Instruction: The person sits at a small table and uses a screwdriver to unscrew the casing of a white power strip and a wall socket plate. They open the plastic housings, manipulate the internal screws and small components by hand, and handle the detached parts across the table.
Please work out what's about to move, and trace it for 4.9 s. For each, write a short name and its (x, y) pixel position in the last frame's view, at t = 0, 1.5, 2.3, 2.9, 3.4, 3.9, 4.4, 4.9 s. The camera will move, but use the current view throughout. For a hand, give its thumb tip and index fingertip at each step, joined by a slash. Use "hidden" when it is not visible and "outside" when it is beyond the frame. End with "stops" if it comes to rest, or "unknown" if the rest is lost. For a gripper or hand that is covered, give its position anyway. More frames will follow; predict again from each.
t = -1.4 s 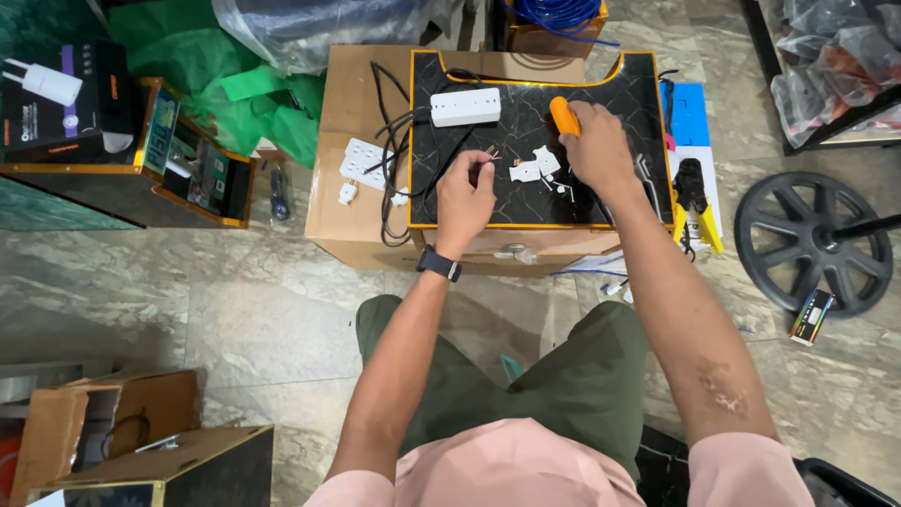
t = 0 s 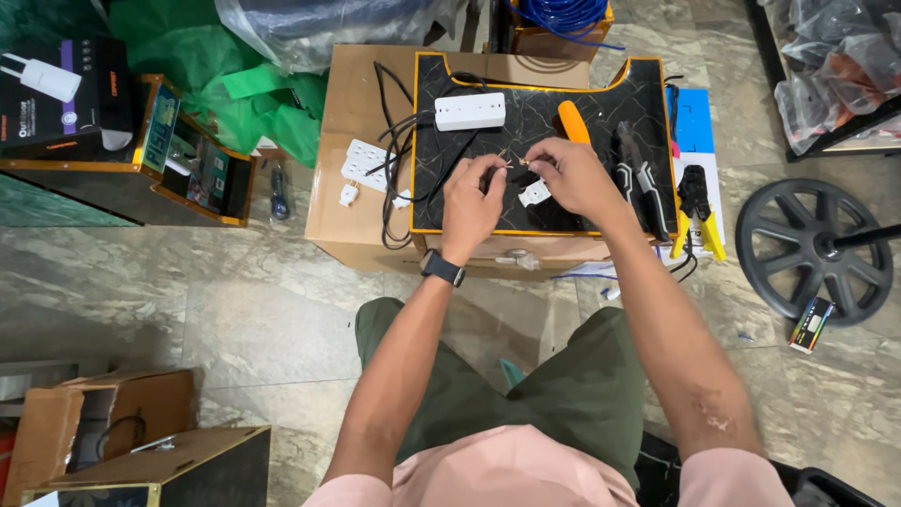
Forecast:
orange-handled screwdriver: (579, 134) (579, 134) (579, 134) (579, 134) (575, 137) (599, 123) (574, 103) (565, 109)
left hand: (502, 171)/(500, 162) (505, 174)/(503, 168) (511, 176)/(511, 166) (515, 181)/(514, 172) stops
right hand: (533, 166)/(531, 157) (532, 161)/(529, 165) (522, 185)/(522, 171) (523, 178)/(523, 174) (559, 159)/(574, 147) (600, 133)/(605, 124) (568, 107)/(567, 101) (561, 114)/(556, 100)

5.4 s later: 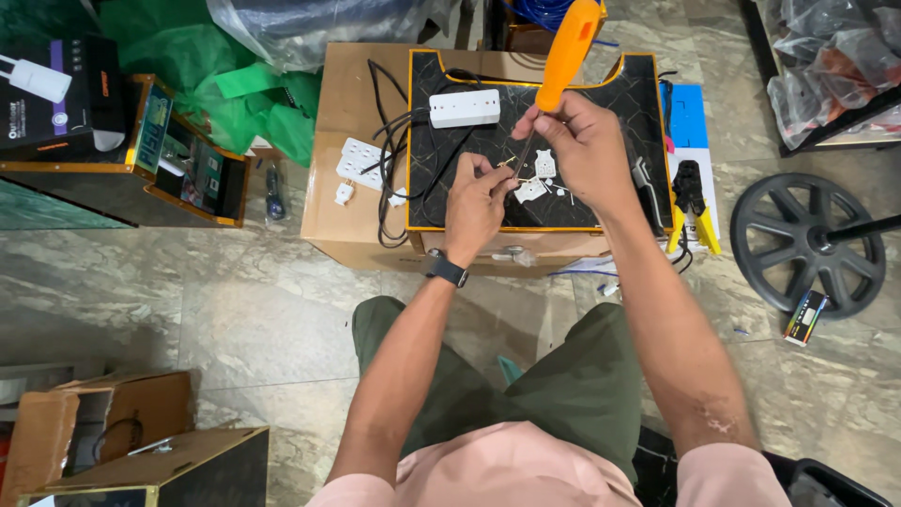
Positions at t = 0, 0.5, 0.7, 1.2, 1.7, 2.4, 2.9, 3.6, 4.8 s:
orange-handled screwdriver: (548, 103) (555, 114) (547, 114) (563, 112) (554, 102) (622, 71) (536, 139) (587, 88) (568, 88)
right hand: (537, 122)/(532, 118) (533, 136)/(531, 129) (522, 136)/(530, 128) (525, 135)/(544, 135) (537, 130)/(524, 113) (592, 89)/(601, 85) (523, 172)/(536, 159) (581, 95)/(589, 59) (570, 94)/(576, 69)

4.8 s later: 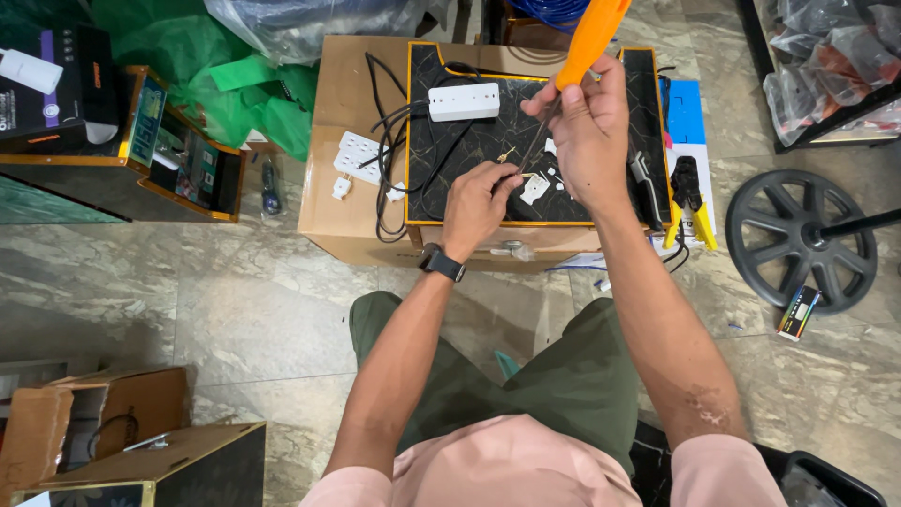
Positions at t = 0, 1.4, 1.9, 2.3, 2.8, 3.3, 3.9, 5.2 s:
orange-handled screwdriver: (567, 80) (566, 107) (607, 114) (583, 143) stops
black power cord with brass prongs: (507, 168) (500, 166) (496, 162) (502, 163) (496, 164) (497, 171) (499, 178) (496, 183)
white plug casing half: (550, 146) (550, 146) (550, 146) (550, 146) (550, 138) (511, 159) (511, 165) (507, 177)
left hand: (520, 177)/(515, 169) (509, 181)/(508, 178) (499, 168)/(497, 159) (503, 166)/(496, 166) (497, 170)/(496, 146) (503, 171)/(501, 158) (500, 166)/(505, 157) (502, 174)/(503, 170)
right hand: (569, 87)/(575, 62) (562, 74)/(620, 31) (591, 141)/(602, 130) (564, 187)/(573, 176) (554, 154)/(554, 130) (519, 170)/(517, 150) (529, 166)/(527, 160) (527, 177)/(518, 171)

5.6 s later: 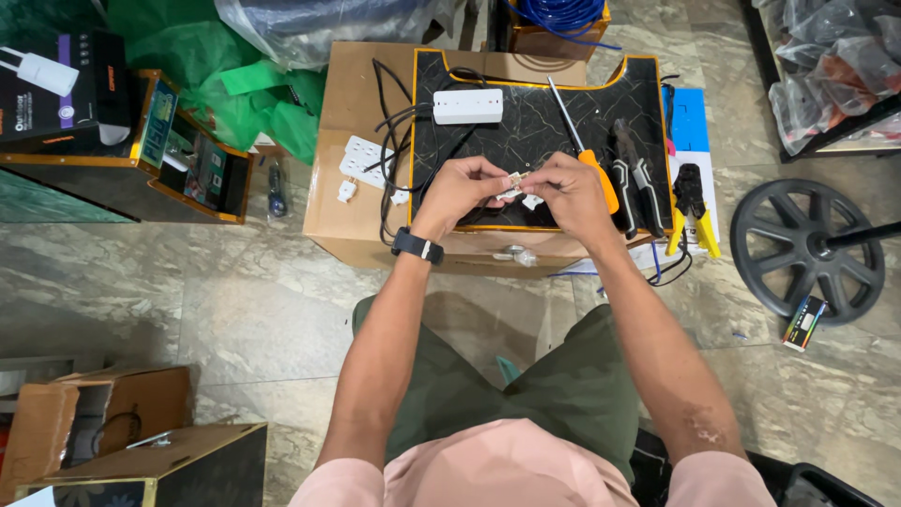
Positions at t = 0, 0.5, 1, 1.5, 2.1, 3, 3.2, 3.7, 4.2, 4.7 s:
black power cord with brass prongs: (503, 190) (500, 190) (499, 192) (500, 193) (496, 188) (488, 169) stops
white plug casing half: (514, 184) (511, 183) (510, 182) (511, 187) (509, 184) (501, 161) (499, 159) (503, 161) stops
white plug casing half: (532, 201) (532, 201) (532, 201) (532, 201) (532, 201) (532, 201) (532, 201) (537, 191) (549, 142) (522, 145)
left hand: (506, 181)/(506, 178) (503, 182)/(504, 176) (501, 180)/(504, 175) (506, 185)/(507, 177) (485, 190)/(501, 172) (494, 163)/(496, 174) (492, 161)/(494, 172) (495, 163)/(498, 170) stops
right hand: (527, 188)/(523, 181) (525, 184)/(520, 180) (521, 170)/(523, 172) (517, 176)/(513, 179) (517, 176)/(518, 179) (530, 145)/(525, 145) (554, 160)/(550, 150) (551, 200)/(534, 176) (557, 146)/(550, 139) (532, 159)/(525, 136)

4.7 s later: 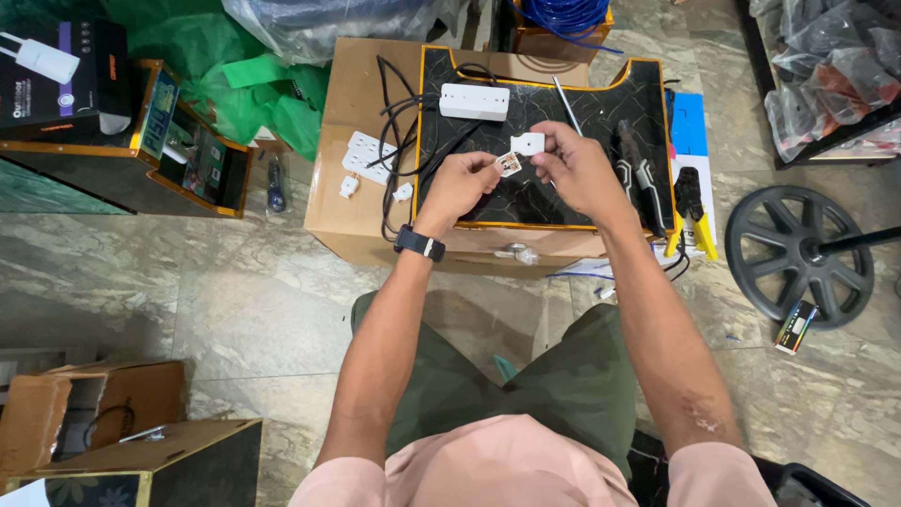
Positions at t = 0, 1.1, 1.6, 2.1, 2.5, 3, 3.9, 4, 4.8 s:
black power cord with brass prongs: (494, 169) (487, 173) (482, 175) (474, 175) (479, 176) stops
white plug casing half: (508, 165) (503, 175) (499, 173) (491, 175) (496, 176) stops
white plug casing half: (528, 144) (503, 169) (499, 168) (491, 169) (495, 170) (505, 171) stops
left hand: (500, 167)/(502, 173) (486, 162)/(500, 167) (490, 159)/(495, 174) (484, 158)/(490, 171) (488, 160)/(491, 159) (487, 180)/(498, 160) (484, 179)/(490, 163) (484, 178)/(489, 163) (496, 181)/(504, 159)
right hand: (534, 159)/(528, 136) (519, 176)/(504, 157) (508, 186)/(499, 155) (501, 180)/(499, 161) (506, 181)/(502, 163) (508, 180)/(512, 165) (506, 180)/(515, 166) (507, 181)/(515, 169) (521, 166)/(515, 161)

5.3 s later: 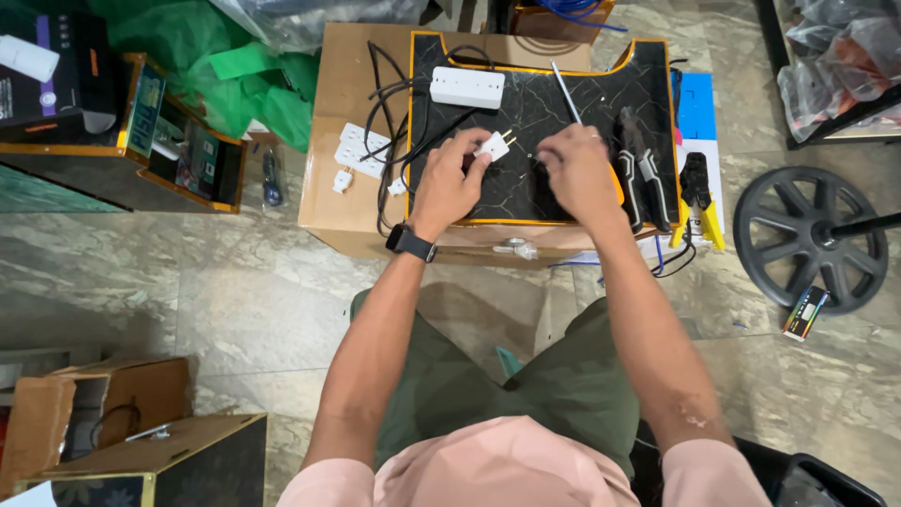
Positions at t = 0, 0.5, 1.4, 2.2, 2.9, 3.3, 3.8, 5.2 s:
orange-handled screwdriver: (579, 121) (579, 121) (579, 121) (579, 121) (579, 121) (579, 121) (579, 121) (617, 83)
left hand: (488, 157)/(487, 136) (491, 157)/(492, 138) (488, 153)/(493, 143) (491, 162)/(488, 147) (490, 159)/(488, 147) (490, 158)/(488, 146) (493, 159)/(490, 150) (496, 152)/(493, 154)
right hand: (545, 155)/(542, 149) (522, 154)/(522, 147) (503, 173)/(498, 143) (524, 145)/(527, 134) (503, 162)/(503, 153) (499, 160)/(498, 150) (499, 154)/(509, 138) (643, 60)/outside

